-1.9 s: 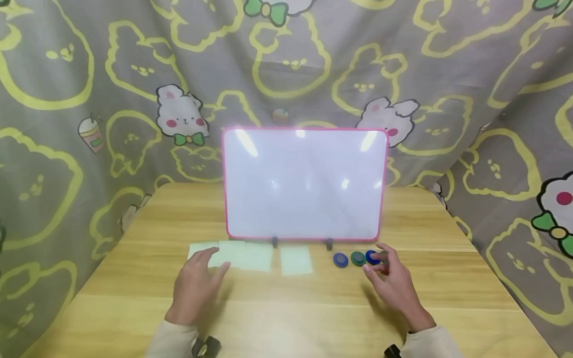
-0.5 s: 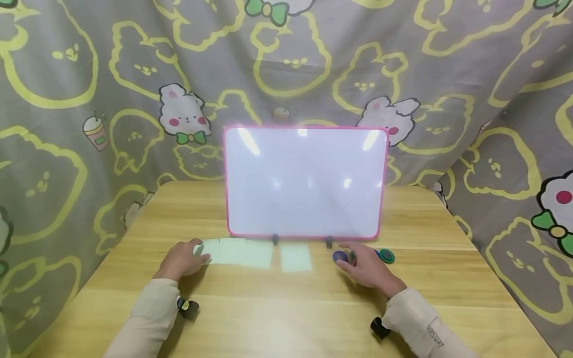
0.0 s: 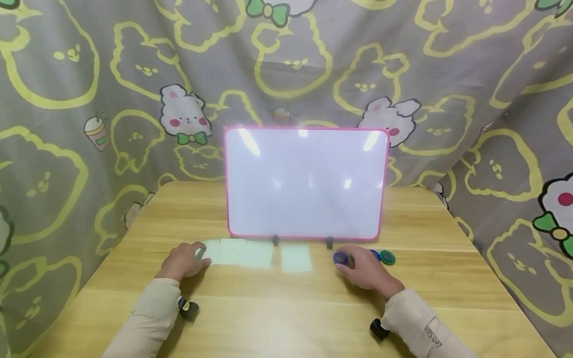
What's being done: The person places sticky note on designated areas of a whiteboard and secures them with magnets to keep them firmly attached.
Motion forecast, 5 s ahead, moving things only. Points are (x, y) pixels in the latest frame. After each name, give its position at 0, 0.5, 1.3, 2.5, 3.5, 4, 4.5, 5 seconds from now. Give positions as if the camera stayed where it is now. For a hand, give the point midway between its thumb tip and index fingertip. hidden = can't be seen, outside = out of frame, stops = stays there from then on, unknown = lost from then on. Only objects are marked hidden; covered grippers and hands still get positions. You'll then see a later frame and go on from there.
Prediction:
pale green sticky note: (209, 251) (208, 255) (210, 256) (213, 258) (215, 260) (207, 272) (208, 271) (206, 265)

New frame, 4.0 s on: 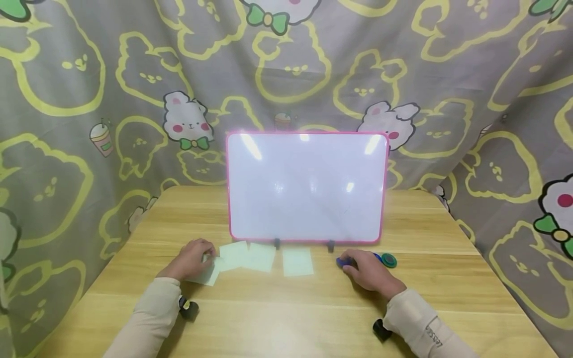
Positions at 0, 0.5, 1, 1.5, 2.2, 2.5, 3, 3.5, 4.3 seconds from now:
pale green sticky note: (209, 274) (209, 274) (208, 268) (208, 260) (210, 246) (212, 240) (213, 232) (218, 224) (223, 215)
round blue magnet: (343, 262) (343, 262) (343, 262) (344, 259) (345, 250) (345, 245) (343, 235) (341, 228) (335, 217)
left hand: (211, 264) (211, 270) (204, 261) (203, 254) (206, 240) (206, 236) (206, 229) (209, 225) (212, 213)
right hand: (344, 266) (344, 266) (344, 263) (346, 259) (348, 251) (349, 245) (347, 234) (345, 229) (339, 217)

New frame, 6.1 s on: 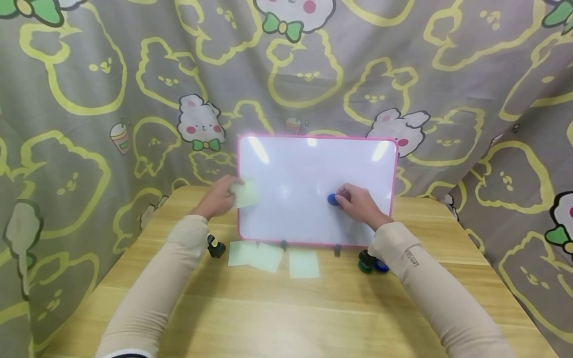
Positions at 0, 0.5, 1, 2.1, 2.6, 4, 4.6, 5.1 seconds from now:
pale green sticky note: (245, 193) (252, 189) (259, 189) (269, 180) (274, 175) (280, 173) stops
round blue magnet: (333, 199) (329, 195) (327, 192) (314, 178) (303, 173) (283, 160) stops
left hand: (236, 190) (243, 189) (249, 186) (259, 178) (265, 173) (269, 168) stops
right hand: (338, 198) (333, 194) (331, 190) (319, 176) (308, 170) (290, 158) stops

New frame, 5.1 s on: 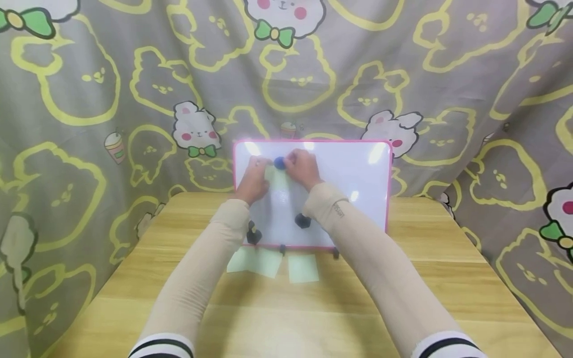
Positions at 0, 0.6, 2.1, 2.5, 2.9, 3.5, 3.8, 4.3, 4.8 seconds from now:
left hand: (267, 172) (267, 170) (265, 172) (259, 177) (253, 197) (245, 227) (240, 233) (232, 242) (234, 254)
right hand: (287, 160) (287, 158) (300, 165) (312, 178) (335, 197) (356, 224) (362, 234) (366, 249) (366, 259)

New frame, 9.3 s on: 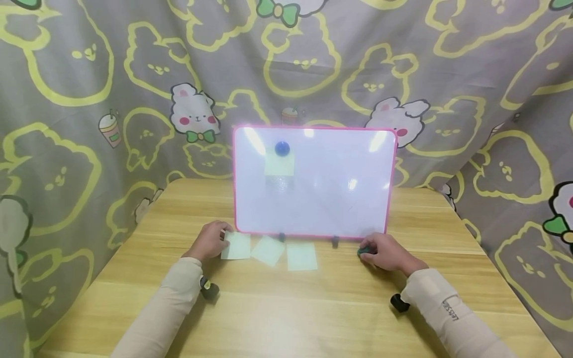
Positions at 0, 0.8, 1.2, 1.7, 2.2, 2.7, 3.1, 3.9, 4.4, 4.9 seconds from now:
pale green sticky note: (237, 246) (240, 242) (240, 237) (240, 227) (242, 223) (246, 220) (250, 218) (264, 218) (274, 214) (284, 211)
round green magnet: (364, 251) (364, 245) (366, 240) (366, 238) (366, 237) (365, 235) (364, 234) (365, 229) (363, 225) (362, 220)
left hand: (228, 239) (227, 235) (230, 231) (230, 224) (231, 220) (234, 217) (238, 215) (252, 213) (261, 210) (272, 207)
right hand: (362, 255) (362, 248) (364, 244) (365, 243) (365, 240) (365, 238) (364, 238) (366, 233) (366, 228) (364, 223)

